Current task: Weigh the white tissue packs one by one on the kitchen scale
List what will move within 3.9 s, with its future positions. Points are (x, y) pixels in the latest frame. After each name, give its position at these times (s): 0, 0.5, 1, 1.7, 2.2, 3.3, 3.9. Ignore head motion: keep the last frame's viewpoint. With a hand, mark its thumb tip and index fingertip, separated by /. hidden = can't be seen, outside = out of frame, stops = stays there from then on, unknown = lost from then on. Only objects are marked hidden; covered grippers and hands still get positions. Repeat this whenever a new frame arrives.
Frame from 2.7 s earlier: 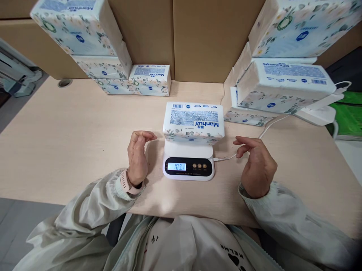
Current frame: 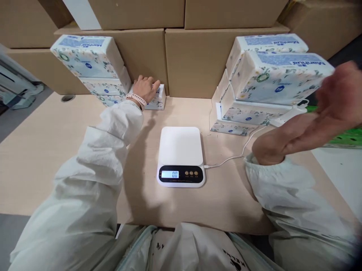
white floral tissue pack: (152, 97) (146, 118) (133, 104) (181, 139) stops
left hand: (158, 81)/(155, 88) (151, 99)/(146, 104) (93, 107)/(133, 106) (150, 145)/(172, 143) (127, 134)/(137, 133) (131, 137)/(138, 138) (131, 137)/(138, 138)

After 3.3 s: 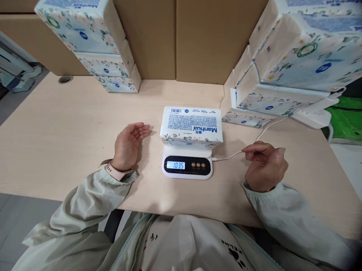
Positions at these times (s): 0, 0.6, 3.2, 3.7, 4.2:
white floral tissue pack: (81, 25) (81, 25) (81, 25) (136, 76) (186, 122)
right hand: (285, 147)/(242, 151) (280, 147)/(241, 150) outside unknown

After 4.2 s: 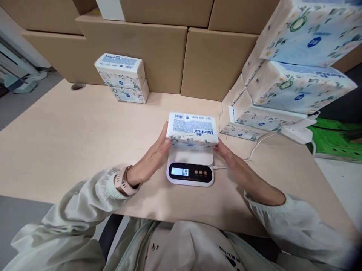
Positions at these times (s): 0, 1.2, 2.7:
white floral tissue pack: (192, 132) outside outside
right hand: (223, 153)/(212, 133) (261, 158)/(243, 152) (245, 157)/(228, 151)

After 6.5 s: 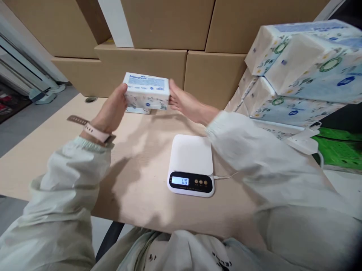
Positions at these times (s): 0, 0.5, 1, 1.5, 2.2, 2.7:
white floral tissue pack: (147, 91) (197, 143) stops
left hand: (128, 79)/(137, 86) (166, 153)/(166, 131) (148, 143)/(151, 136) (144, 144)/(154, 141) (144, 144)/(154, 142) (148, 145)/(159, 140)
right hand: (172, 71)/(155, 90) (241, 169)/(238, 147) (268, 172)/(248, 158) (278, 181)/(255, 161) (259, 178)/(241, 165) (268, 183)/(241, 166)

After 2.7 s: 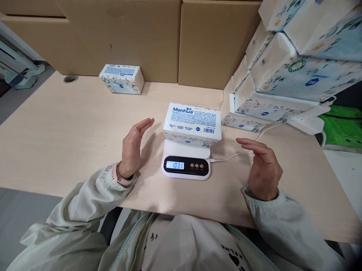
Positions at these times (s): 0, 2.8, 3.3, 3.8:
white floral tissue pack: (122, 79) (122, 79) (125, 80) (143, 91)
left hand: (135, 127)/(150, 121) (165, 68)/(168, 69) (111, 67)/(110, 69) (123, 81)/(132, 88)

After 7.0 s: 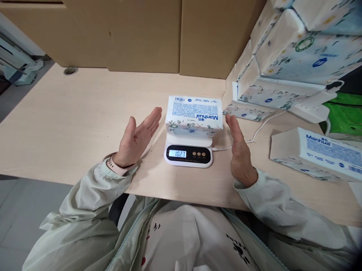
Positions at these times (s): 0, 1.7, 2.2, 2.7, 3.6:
white floral tissue pack: (332, 15) hidden hidden (194, 115) (194, 115)

